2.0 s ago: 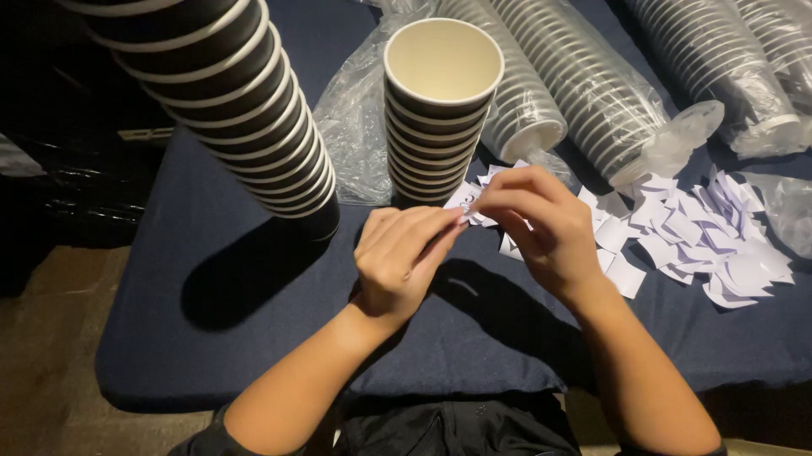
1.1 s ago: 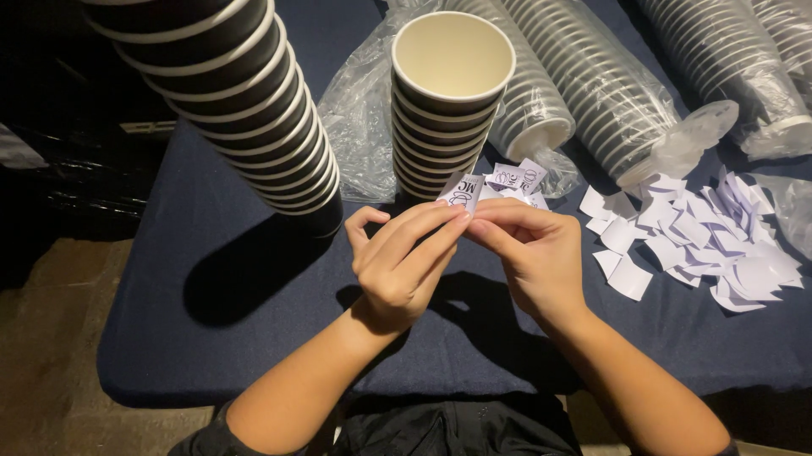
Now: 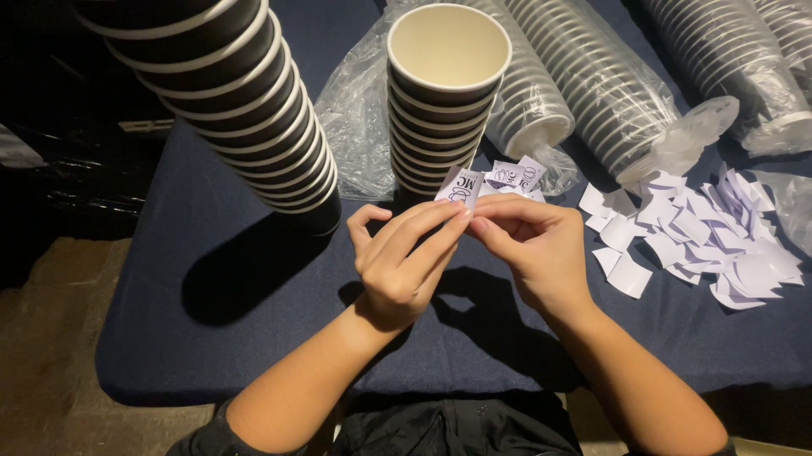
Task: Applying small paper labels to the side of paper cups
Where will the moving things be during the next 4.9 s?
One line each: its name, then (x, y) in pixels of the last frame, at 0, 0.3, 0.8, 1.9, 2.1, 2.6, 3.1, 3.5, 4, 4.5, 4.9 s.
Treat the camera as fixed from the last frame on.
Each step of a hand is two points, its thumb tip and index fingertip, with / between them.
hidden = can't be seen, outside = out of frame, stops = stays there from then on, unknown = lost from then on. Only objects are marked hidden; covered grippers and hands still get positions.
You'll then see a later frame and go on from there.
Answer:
short stack of black paper cups: (439, 113) (439, 113) (439, 113) (439, 113) (443, 113) (423, 96) (435, 105) (435, 106) (436, 107) (439, 105) (413, 96)
black paper cup: (427, 201) (427, 201) (427, 201) (427, 201) (434, 203) (446, 198) (449, 205) (451, 206) (455, 211) (459, 218) (442, 200)
white MC logo label: (462, 187) (467, 193) (485, 224) (494, 194) (487, 194) (467, 204) (461, 204) (459, 204) (465, 207) (461, 211) (433, 190)
left hand: (458, 228)/(472, 215) (462, 234)/(484, 215) (473, 228)/(476, 225) (460, 196)/(374, 133) (470, 192)/(417, 150) (416, 151)/(450, 149) (435, 164)/(439, 146) (436, 165)/(440, 150) (443, 172)/(442, 150) (510, 213)/(454, 166) (399, 168)/(439, 179)
right hand: (472, 222)/(471, 214) (481, 223)/(484, 219) (577, 192)/(570, 187) (498, 195)/(505, 194) (492, 193)/(496, 201) (479, 198)/(483, 201) (477, 196)/(482, 197) (472, 196)/(478, 196) (453, 198)/(490, 203) (493, 177)/(508, 158) (468, 196)/(474, 161)

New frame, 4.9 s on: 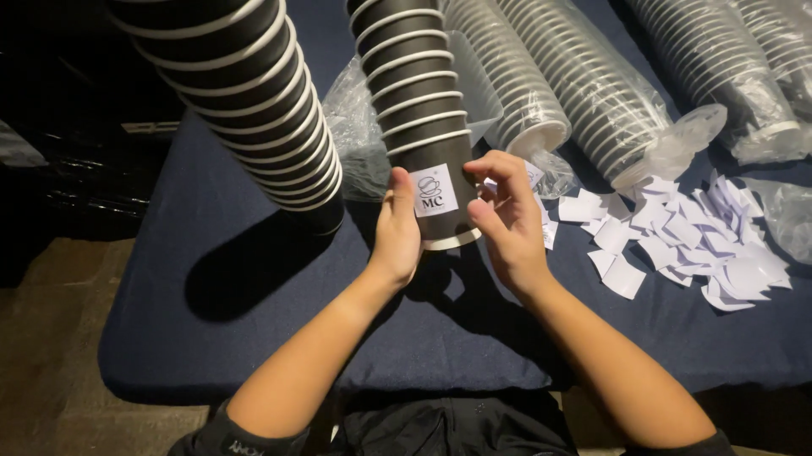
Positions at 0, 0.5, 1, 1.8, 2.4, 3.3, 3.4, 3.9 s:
short stack of black paper cups: (416, 101) (430, 95) (548, 134) (523, 194) (451, 221) (494, 123) (458, 118) (431, 115)
black paper cup: (441, 200) (449, 196) (478, 226) (350, 240) (408, 269) (528, 31) (467, 41) (437, 66)
black paper cup: hidden hidden hidden hidden hidden (450, 225) (437, 219) (420, 203)
white MC logo label: (433, 191) (449, 190) (480, 248) hidden hidden hidden hidden hidden
left hand: (401, 170)/(439, 181) (440, 181)/(423, 149) (493, 271)/(471, 174) (426, 248)/(362, 200) (443, 241)/(345, 146) (478, 256)/(450, 171) (482, 240)/(439, 156) (460, 202)/(399, 146)
right hand: (466, 196)/(472, 164) (473, 188)/(491, 156) (484, 203)/(520, 146) (508, 194)/(554, 122) (454, 227)/(481, 152) (482, 216)/(496, 148) (477, 201)/(488, 138) (518, 248)/(524, 222)

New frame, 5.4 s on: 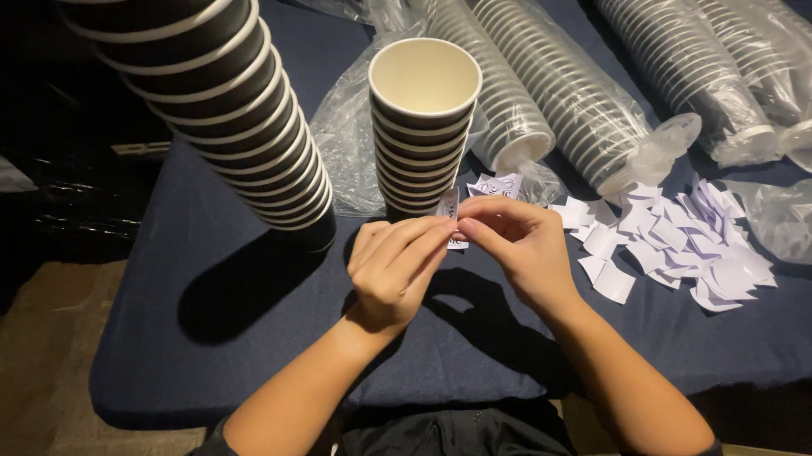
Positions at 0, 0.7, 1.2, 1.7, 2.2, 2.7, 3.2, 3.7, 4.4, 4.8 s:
black paper cup: (425, 84) (425, 84) (425, 84) (425, 84) (425, 84) (425, 84) (425, 84) (415, 23) (415, 25) (421, 32)
black paper cup: (412, 215) (412, 215) (412, 215) (412, 215) (412, 215) (412, 215) (412, 215) (423, 215) (435, 218) (443, 225)
white MC logo label: (449, 206) (447, 203) (446, 204) (446, 205) (442, 224) (477, 256) (506, 187) (466, 210) (445, 216) (453, 221)
left hand: (449, 232)/(455, 227) (446, 230)/(456, 227) (445, 231)/(456, 229) (445, 235)/(458, 231) (446, 223)/(442, 225) (474, 275)/(478, 276) (446, 218)/(366, 171) (426, 175)/(402, 160) (419, 189)/(420, 163) (427, 196)/(419, 166)
right hand: (462, 221)/(460, 217) (456, 231)/(457, 224) (455, 232)/(456, 225) (459, 233)/(460, 228) (503, 216)/(501, 209) (491, 237)/(514, 261) (516, 188)/(518, 184) (476, 209)/(482, 208) (457, 210)/(466, 211) (446, 212)/(479, 215)

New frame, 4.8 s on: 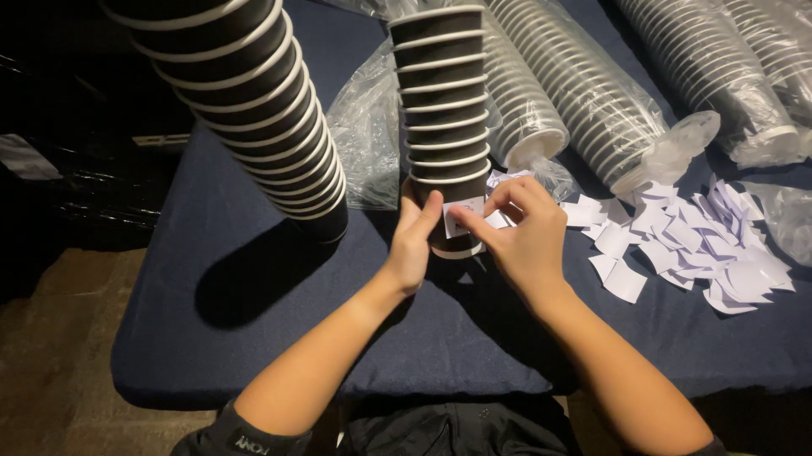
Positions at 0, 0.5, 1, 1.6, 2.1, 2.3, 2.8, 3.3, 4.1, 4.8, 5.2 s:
short stack of black paper cups: (445, 127) (440, 126) (432, 120) (569, 135) (535, 167) (501, 187) (467, 215) (524, 124) (462, 130) (425, 124) (425, 127)
black paper cup: (438, 28) (425, 27) (420, 17) (630, 54) (517, 169) (471, 199) hidden hidden hidden hidden hidden
black paper cup: (454, 220) (456, 223) (447, 215) (480, 251) (393, 232) (368, 238) (441, 235) (576, 22) (477, 67) (431, 76) (431, 77)
black paper cup: hidden hidden hidden hidden hidden hidden hidden (470, 232) (441, 225) (417, 209) (417, 209)
white MC logo label: (464, 217) (455, 221) (443, 209) (480, 263) hidden hidden hidden hidden hidden hidden hidden
left hand: (439, 191)/(432, 162) (492, 216)/(444, 177) (411, 202)/(431, 195) (493, 283)/(476, 179) (375, 172)/(401, 178) (250, 246)/(366, 157) (430, 239)/(414, 187) (490, 278)/(466, 166) (474, 239)/(430, 167) (453, 209)/(376, 146) (469, 229)/(465, 208)
right hand: (457, 208)/(490, 211) (488, 186)/(499, 171) (460, 205)/(482, 179) (500, 206)/(526, 151) (531, 187)/(587, 116) (503, 206)/(537, 132) (468, 231)/(485, 159) (494, 227)/(502, 156) (449, 229)/(471, 162) (509, 227)/(511, 204) (535, 199)/(522, 182)

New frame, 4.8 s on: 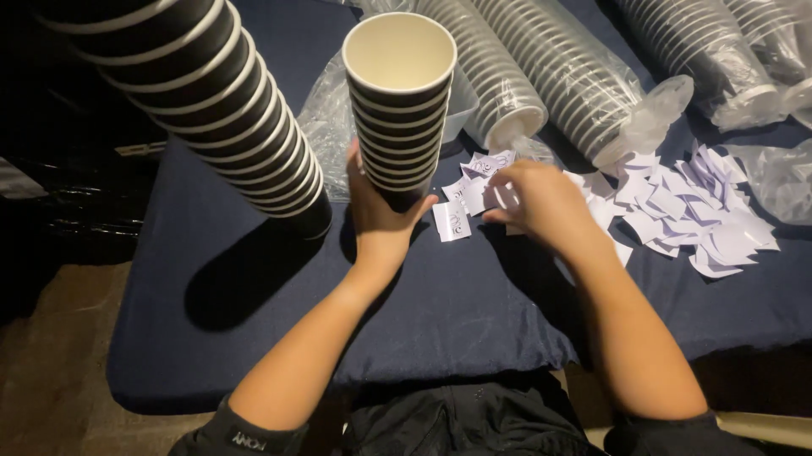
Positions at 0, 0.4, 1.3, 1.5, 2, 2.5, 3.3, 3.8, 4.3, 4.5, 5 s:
white MC logo label: hidden hidden hidden hidden hidden hidden (438, 201) (442, 179) stops
left hand: (437, 196)/(353, 137) (452, 214)/(445, 193) (458, 244)/(459, 227) (460, 245)/(460, 225) (470, 248)/(474, 228) (390, 220)/(390, 223) (439, 208)/(445, 201) (446, 205)/(452, 198) (443, 207)/(451, 202) (444, 209)/(453, 202) (463, 213)/(456, 201)
right hand: (495, 209)/(495, 186) (519, 179)/(505, 163) (491, 196)/(485, 191) (488, 181)/(492, 170) (589, 152)/(597, 161) (473, 420)/(521, 425) (450, 207)/(442, 198) (455, 203)/(456, 196) (463, 205)/(464, 201) stops

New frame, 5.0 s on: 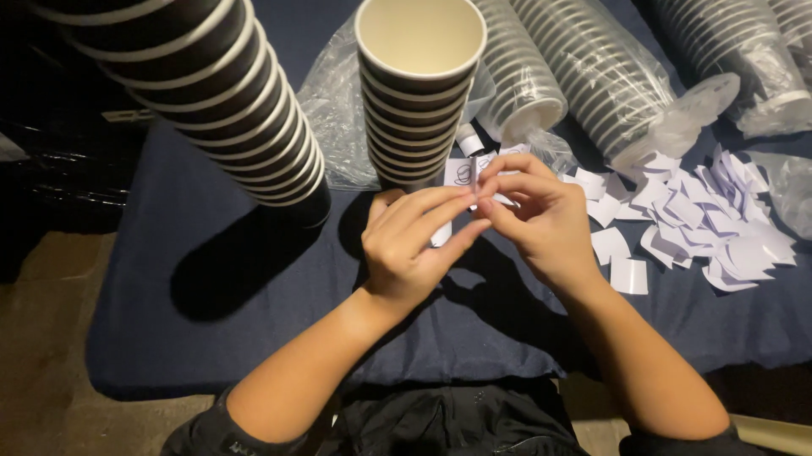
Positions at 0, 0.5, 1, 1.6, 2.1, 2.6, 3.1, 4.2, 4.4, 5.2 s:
short stack of black paper cups: (414, 98) (414, 98) (414, 98) (414, 98) (406, 82) (427, 95) (428, 93) (452, 101) (521, 102) (600, 101)
black paper cup: (420, 41) (420, 41) (420, 41) (420, 41) outside hidden hidden hidden hidden hidden
black paper cup: (406, 191) (406, 191) (406, 191) (406, 191) (433, 186) (443, 193) (444, 196) (465, 202) (467, 212) (372, 167)
white MC logo label: (459, 174) (463, 172) (481, 188) (528, 158) (479, 191) (458, 194) (458, 195) (473, 197) hidden hidden
left hand: (481, 213)/(476, 199) (445, 192)/(448, 199) (476, 216)/(473, 217) (452, 182)/(353, 127) (425, 145)/(415, 133) (430, 151)/(431, 129) (432, 155)/(429, 131) (501, 225)/(451, 151) (491, 237)/(440, 124) (468, 208)/(403, 125)
right hand: (479, 201)/(481, 196) (590, 154)/(586, 154) (537, 170)/(529, 181) (534, 157)/(522, 160) (488, 181)/(488, 190) (474, 179)/(480, 187) (469, 180)/(482, 188) (513, 178)/(513, 167) (476, 206)/(526, 140) (574, 127)/(641, 71)

